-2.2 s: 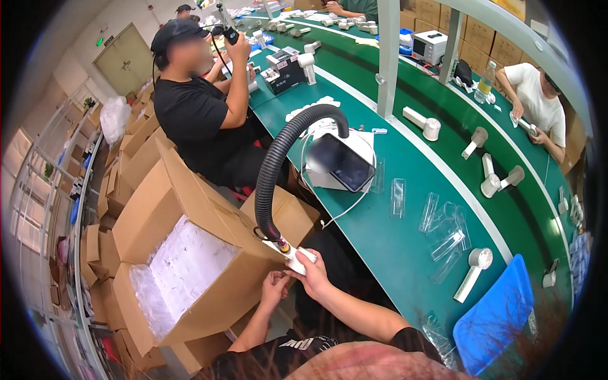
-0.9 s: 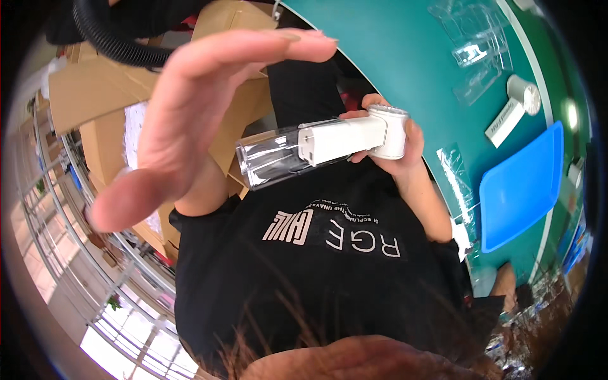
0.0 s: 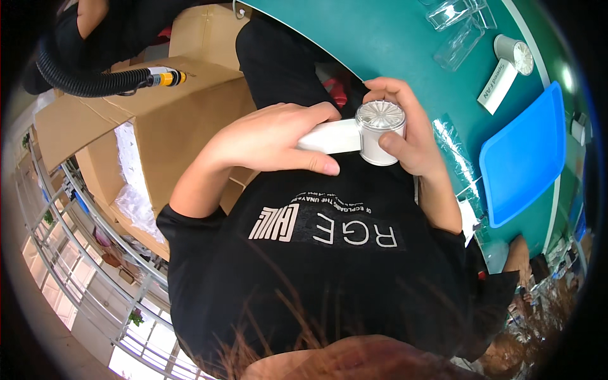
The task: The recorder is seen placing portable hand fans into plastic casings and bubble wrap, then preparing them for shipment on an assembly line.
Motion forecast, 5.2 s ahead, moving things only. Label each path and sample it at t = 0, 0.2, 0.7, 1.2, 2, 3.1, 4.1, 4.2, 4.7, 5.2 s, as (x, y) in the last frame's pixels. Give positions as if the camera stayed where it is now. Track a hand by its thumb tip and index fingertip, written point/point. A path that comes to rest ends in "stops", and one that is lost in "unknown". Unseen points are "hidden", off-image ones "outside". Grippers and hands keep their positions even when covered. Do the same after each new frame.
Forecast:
white handheld fan: (356, 135) (358, 142) (355, 154) (368, 134) (390, 113) hidden hidden hidden hidden hidden
clear plastic sleeve: (323, 139) (327, 143) (333, 156) (338, 136) (360, 116) hidden hidden hidden hidden hidden
clear plastic sleeve: outside outside outside outside outside outside outside outside (240, 73) (210, 80)
left hand: (335, 168)/(334, 126) (338, 169)/(332, 138) (345, 174)/(326, 158) (348, 158)/(348, 133) (375, 138)/(363, 115) outside outside outside (229, 87)/(247, 56) (191, 72)/(197, 59)
right hand: (374, 139)/(371, 86) (378, 139)/(367, 93) (385, 130)/(364, 95) (405, 164)/(393, 81) (444, 88)/(404, 71) unknown

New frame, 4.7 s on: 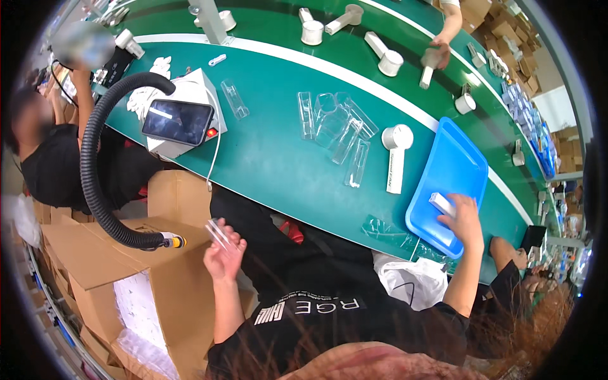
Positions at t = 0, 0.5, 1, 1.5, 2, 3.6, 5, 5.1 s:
white handheld fan: (447, 207) (453, 211) (407, 227) (365, 202) (286, 223) (295, 251) (432, 85) (430, 83)
clear plastic sleeve: (219, 234) (193, 240) (175, 235) (182, 237) (192, 248) (269, 254) (431, 74) (430, 70)
left hand: (213, 246)/(220, 219) (177, 234)/(179, 223) (187, 222)/(174, 223) (187, 228)/(178, 219) (188, 240)/(183, 223) (237, 236)/(256, 212) (342, 137)/(313, 87) (348, 142)/(323, 90)
right hand: (444, 220)/(452, 199) (455, 228)/(465, 205) (449, 231)/(416, 204) (403, 219)/(381, 187) (298, 244)/(298, 239) (314, 254)/(309, 228) (428, 82)/(447, 87) (421, 80)/(442, 81)

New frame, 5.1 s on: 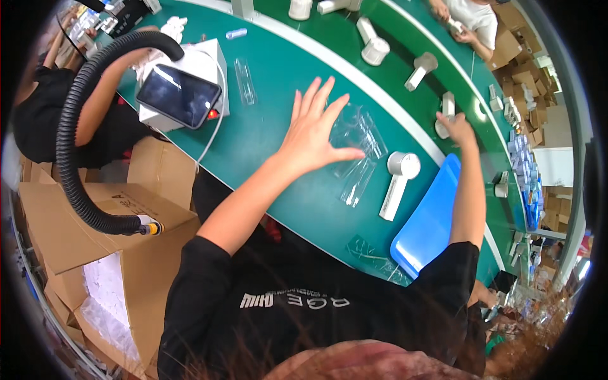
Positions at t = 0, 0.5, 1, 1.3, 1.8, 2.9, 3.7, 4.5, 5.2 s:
white handheld fan: (446, 116) (439, 105) stops
white handheld fan: (337, 5) outside outside (391, 24) (438, 234) (391, 242) (236, 238) (168, 237) (248, 270)
clear plastic sleeve: (448, 104) (440, 92) stops
clear plastic sleeve: hidden hidden (313, 135) (285, 103) (181, 214) (172, 210) (180, 217) (212, 245) (217, 267)
left hand: (353, 158)/(341, 98) (331, 175)/(346, 122) (323, 150)/(317, 120) (295, 111)/(267, 79) (166, 206)/(176, 190) (171, 201)/(163, 193) (169, 226)/(182, 204) (200, 245)/(207, 237) (221, 284)/(215, 254)
right hand: (435, 109)/(454, 115) (352, 13)/(340, 1) (339, 1)/outside (413, 57)/(416, 46) (434, 233)/(446, 236) (397, 257)/(415, 251) (262, 251)/(267, 225) (207, 237)/(183, 223) (289, 277)/(263, 251)

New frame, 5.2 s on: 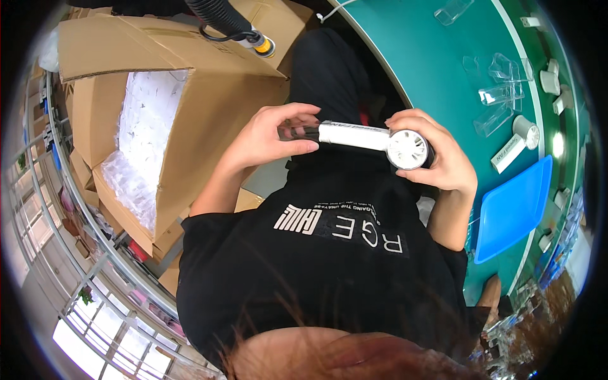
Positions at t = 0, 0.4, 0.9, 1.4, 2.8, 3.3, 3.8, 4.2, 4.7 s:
white handheld fan: (375, 142) (394, 136) (428, 170) (417, 187) (578, 121) stops
white handheld fan: hidden hidden hidden hidden hidden hidden hidden (457, 205) (351, 123)
clear plastic sleeve: (304, 132) (390, 127) (429, 164) (412, 179) hidden hidden hidden hidden hidden
clear plastic sleeve: hidden hidden hidden hidden (315, 77) (274, 61) (266, 63) (285, 59) (276, 86)
left hand: (313, 150)/(317, 113) (364, 98)/(384, 65) (409, 188)/(414, 143) (394, 193)/(397, 160) (312, 51)/(313, 40) (255, 55)/(263, 47) (289, 52)/(260, 50) (277, 43)/(275, 28) (259, 76)/(285, 56)
right hand: (402, 173)/(393, 130) (437, 153)/(393, 111) (449, 170)/(442, 145) (435, 187)/(422, 162) unknown

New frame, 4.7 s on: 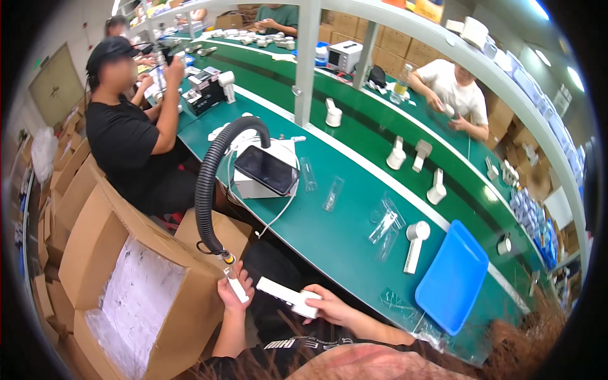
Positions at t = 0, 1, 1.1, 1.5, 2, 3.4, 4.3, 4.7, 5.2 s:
white handheld fan: (291, 297) (241, 265) (240, 264) (304, 281) (357, 305) (387, 281) (432, 209) (441, 189) (441, 189)
white handheld fan: (421, 155) (421, 155) (421, 155) (421, 155) (421, 155) (421, 155) (421, 155) (402, 124) (387, 129)
clear plastic sleeve: (236, 285) (252, 302) (251, 302) (261, 286) (348, 300) (370, 278) (427, 200) (440, 178) (440, 178)
clear plastic sleeve: hidden hidden hidden hidden hidden hidden (321, 252) (228, 275) (223, 268)
left hand: (223, 278)/(238, 263) (243, 287)/(253, 289) (244, 286)/(252, 286) (277, 294)/(268, 275) (362, 303)/(368, 286) (370, 283)/(376, 269) (327, 252)/(320, 232) (221, 266)/(222, 263) (229, 262)/(215, 257)
right hand: (304, 300)/(300, 292) (246, 282)/(249, 258) (254, 279)/(248, 257) (314, 294)/(316, 270) (370, 296)/(344, 289) (401, 293)/(397, 273) (416, 142)/(426, 131) (391, 134)/(401, 126) (405, 170)/(413, 146)

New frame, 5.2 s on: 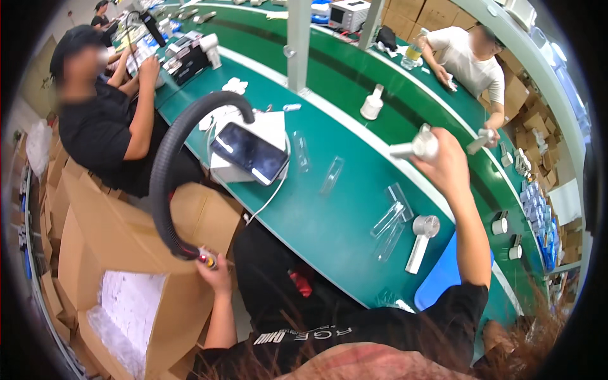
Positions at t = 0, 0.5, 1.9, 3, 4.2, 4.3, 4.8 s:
white handheld fan: (416, 147) (299, 318) (241, 285) (314, 303) (326, 317) stops
clear plastic sleeve: (211, 261) (217, 267) (235, 293) (294, 300) (303, 314) (306, 318) (308, 316)
left hand: (217, 254)/(202, 249) (205, 251)/(218, 239) (220, 286)/(231, 280) (289, 331)/(273, 269) (300, 324)/(291, 310) (306, 329)/(299, 316) (313, 322)/(305, 314)
right hand: (416, 161)/(429, 134) (322, 302)/(314, 289) (259, 302)/(248, 281) (338, 316)/(328, 275) (338, 327)/(336, 296) (343, 321)/(336, 298) (344, 316)/(336, 298)

